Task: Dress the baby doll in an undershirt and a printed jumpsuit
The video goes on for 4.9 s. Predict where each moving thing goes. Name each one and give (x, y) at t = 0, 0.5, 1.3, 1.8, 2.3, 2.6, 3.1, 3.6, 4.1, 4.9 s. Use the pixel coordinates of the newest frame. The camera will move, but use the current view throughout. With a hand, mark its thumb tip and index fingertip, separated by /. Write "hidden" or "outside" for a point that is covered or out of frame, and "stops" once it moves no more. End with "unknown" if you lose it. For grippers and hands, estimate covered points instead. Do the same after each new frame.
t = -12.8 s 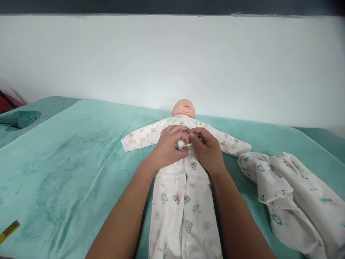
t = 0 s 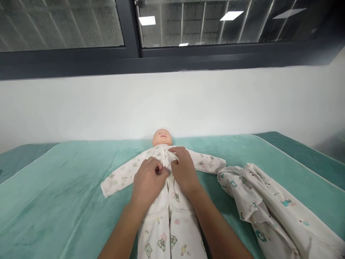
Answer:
white printed baby shirt: (166, 180) (163, 180) (147, 198) (143, 204) (124, 193) (128, 196) (134, 198) (133, 195) (140, 193) (123, 189)
left hand: (161, 169)/(159, 174) (164, 176)/(165, 171) (159, 176)/(151, 187) (156, 172)/(152, 175) (122, 170)/(123, 165) (123, 171)/(127, 164) (135, 167)/(136, 164) (128, 168)/(134, 161) (126, 173)/(131, 165) (151, 165)/(158, 154)
right hand: (177, 164)/(168, 152) (185, 157)/(181, 149) (165, 167)/(165, 157) (160, 172)/(154, 167) (152, 171)/(150, 161) (141, 168)/(139, 165) (147, 166)/(145, 161) unknown

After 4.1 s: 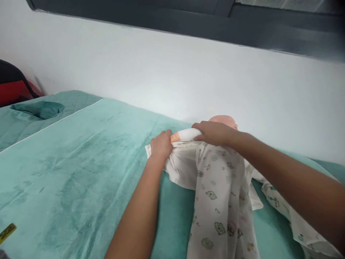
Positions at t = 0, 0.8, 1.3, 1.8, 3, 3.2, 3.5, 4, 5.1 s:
baby doll: (222, 155) (215, 152) (209, 155) (202, 150) (200, 155) stops
white printed baby shirt: (182, 165) (174, 156) (183, 160) (253, 179) (244, 185) stops
white printed baby pants: (224, 209) (224, 209) (224, 209) (224, 209) (224, 209) (224, 209) (215, 220) (210, 233) outside
left hand: (168, 143)/(172, 138) (205, 144)/(212, 136) (237, 158)/(235, 154) (235, 152)/(233, 145) (222, 142)/(215, 134) (211, 144)/(199, 135) (215, 150)/(204, 152) (199, 185)/(187, 177) outside
right hand: (194, 139)/(194, 135) (238, 154)/(233, 145) (245, 153)/(239, 146) (251, 152)/(246, 146) (232, 147)/(227, 140) (216, 150)/(215, 142) (218, 155)/(223, 158) (226, 187)/(231, 191) outside

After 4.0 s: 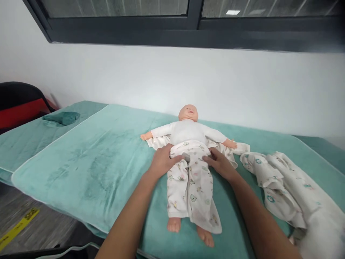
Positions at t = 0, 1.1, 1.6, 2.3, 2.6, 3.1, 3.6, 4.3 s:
white printed baby pants: (190, 183) (189, 210) (191, 208) hidden hidden hidden (125, 253) (139, 190)
left hand: (182, 155)/(175, 153) (172, 237)/(173, 191) (186, 229)/(182, 191) unknown
right hand: (203, 156)/(209, 160) (207, 258)/(207, 201) (197, 232)/(205, 197) unknown

